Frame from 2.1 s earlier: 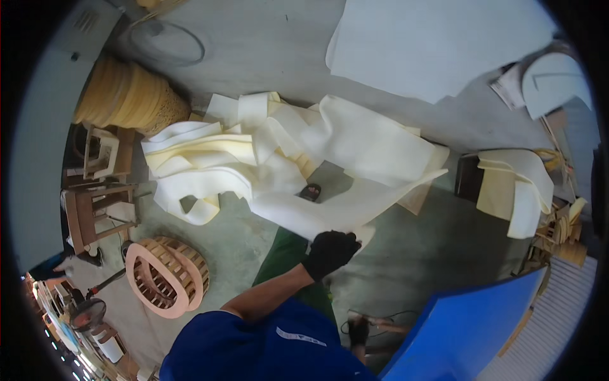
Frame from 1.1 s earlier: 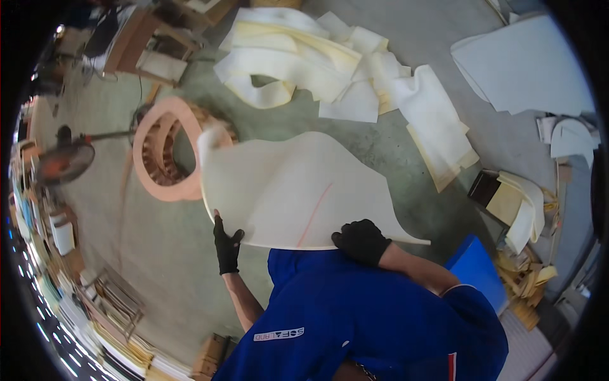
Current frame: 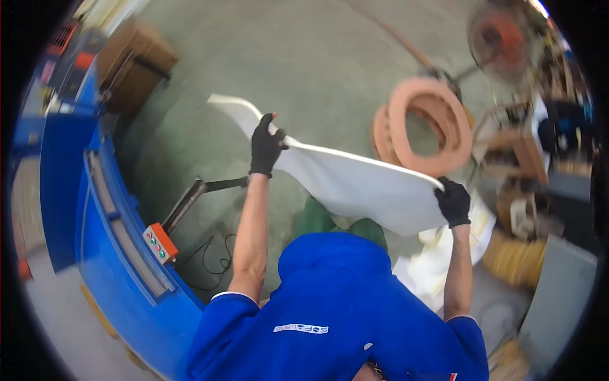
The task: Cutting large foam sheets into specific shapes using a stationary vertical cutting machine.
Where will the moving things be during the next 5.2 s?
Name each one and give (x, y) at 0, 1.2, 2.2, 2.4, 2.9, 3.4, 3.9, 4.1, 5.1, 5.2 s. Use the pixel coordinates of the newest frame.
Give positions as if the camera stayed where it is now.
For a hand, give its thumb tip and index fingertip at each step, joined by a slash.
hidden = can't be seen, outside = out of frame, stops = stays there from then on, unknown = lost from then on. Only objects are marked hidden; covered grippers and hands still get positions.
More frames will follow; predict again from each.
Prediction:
large white foam sheet with red mark: (347, 184) (31, 218) (100, 218) (87, 204) (119, 213) (123, 208) (103, 202) stops
upright blue guide fence: (65, 186) (65, 186) (65, 186) (65, 186) (65, 186) (65, 186) (65, 186) (65, 186) (51, 121) (52, 120)
metal handwheel: hidden (106, 97) (106, 97) (106, 97) (106, 97) (106, 97) (93, 100) (88, 102) (54, 99) (54, 99)

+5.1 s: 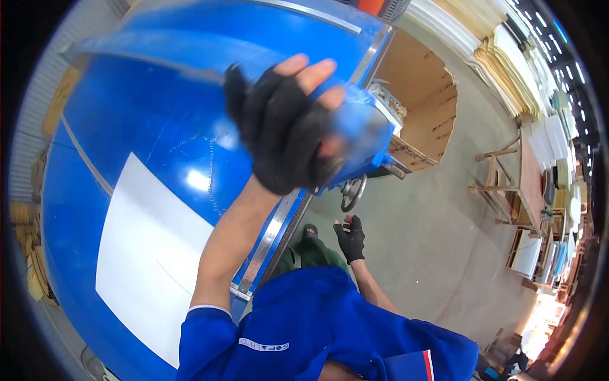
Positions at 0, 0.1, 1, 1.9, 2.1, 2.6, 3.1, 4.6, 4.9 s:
large white foam sheet with red mark: (154, 252) (154, 252) (154, 252) (154, 252) (154, 252) (156, 258) (154, 262) (202, 161) (208, 157)
upright blue guide fence: (205, 81) (213, 65) (313, 29) (305, 17) stops
metal handwheel: (353, 192) (353, 192) (386, 98) (391, 100) (390, 98) (391, 99) (389, 100) (385, 114) (385, 114)
left hand: (341, 138)/(338, 99) (364, 102)/(357, 74) (407, 5)/outside (308, 279)/(308, 282) (308, 276)/(308, 279) (238, 250)/(227, 256) (232, 249)/(208, 250) (238, 227)/(216, 230) (239, 229)/(218, 230)
right hand: (336, 223)/(349, 218) (340, 217)/(352, 212) (385, 114)/(389, 116) (389, 103)/(389, 108) (388, 104)/(390, 107) (388, 107)/(390, 107) (388, 103)/(389, 106) (305, 114)/(309, 119) (300, 115)/(301, 122)

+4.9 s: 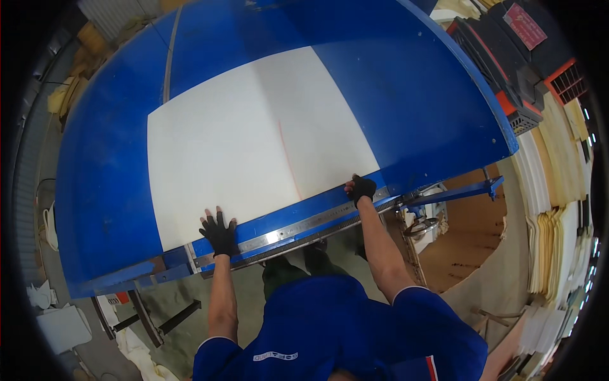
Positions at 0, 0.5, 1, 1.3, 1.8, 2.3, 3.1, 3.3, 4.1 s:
large white foam sheet with red mark: (259, 145) (257, 145) (256, 146) (255, 149) (256, 141) (255, 142) (254, 142) (257, 142) (239, 153)
upright blue guide fence: (414, 86) (414, 86) (414, 86) (414, 86) (429, 123) (431, 128) (422, 118) (225, 55) (225, 55)
metal handwheel: (421, 227) (421, 227) (421, 227) (421, 227) (424, 224) (422, 226) (425, 223) (427, 223) (415, 238)
right hand: (354, 174)/(350, 181) (361, 189)/(359, 194) (372, 225)/(368, 225) (425, 234)/(419, 240) (429, 220)/(426, 225) (430, 220)/(427, 224) (429, 219)/(427, 221) (431, 220)/(428, 223) (378, 243)/(375, 240)

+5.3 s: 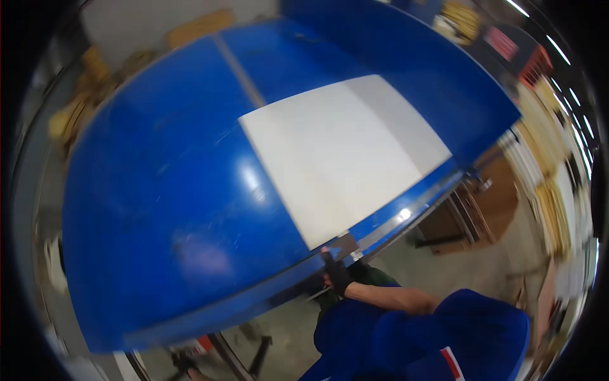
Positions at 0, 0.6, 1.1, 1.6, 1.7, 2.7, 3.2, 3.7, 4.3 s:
blue sliding cutting table: (243, 167) (243, 167) (243, 167) (238, 157) (231, 161) (229, 167) (228, 170) (227, 173) (223, 167)
left hand: (171, 344)/(169, 335) (269, 224)/(272, 221) (288, 222)/(288, 221) (287, 224)/(287, 222) (279, 238)/(278, 236) (237, 292)/(237, 297) stops
right hand: (325, 252)/(328, 271) (320, 253)/(325, 274) (318, 258)/(323, 276) (317, 257)/(325, 273) (313, 259)/(324, 274) (320, 261)/(326, 271) (336, 253)/(332, 270) (343, 254)/(337, 264) (344, 252)/(332, 262)

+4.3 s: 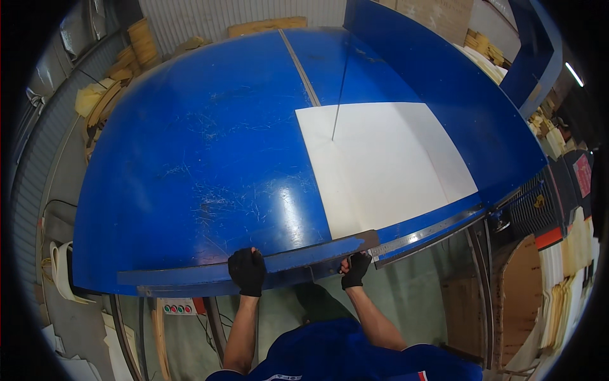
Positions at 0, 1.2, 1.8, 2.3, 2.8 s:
left hand: (255, 251)/(252, 255) (310, 186)/(306, 192) (321, 170)/(317, 171) stops
right hand: (366, 250)/(352, 257) (360, 277)/(343, 281) stops

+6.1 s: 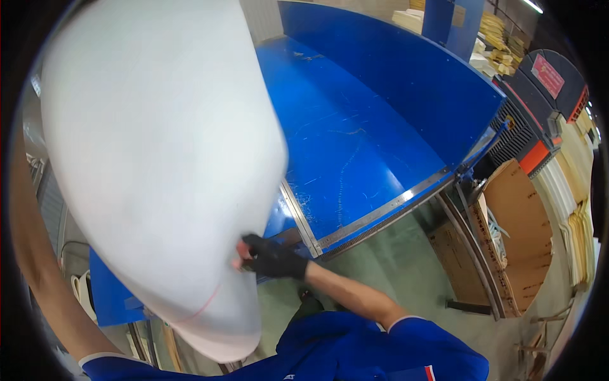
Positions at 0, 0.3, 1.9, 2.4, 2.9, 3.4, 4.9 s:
large white foam sheet with red mark: (162, 162) (150, 123) (281, 187) (257, 178) (263, 182) (282, 173) (282, 173)
upright blue guide fence: (409, 76) (409, 76) (409, 76) (409, 76) (409, 76) (465, 125) (442, 132)
metal handwheel: (478, 189) (478, 189) (478, 189) (478, 189) (478, 189) (472, 199) (454, 223)
blue sliding cutting table: (319, 152) (319, 152) (319, 152) (319, 152) (319, 152) (340, 134) (319, 127)
right hand: (240, 257)/(246, 248) (184, 103)/(206, 97) (348, 185)/(348, 184) (324, 205)/(326, 207) (474, 205)/(470, 210) (479, 195)/(480, 198) (457, 212)/(455, 214)

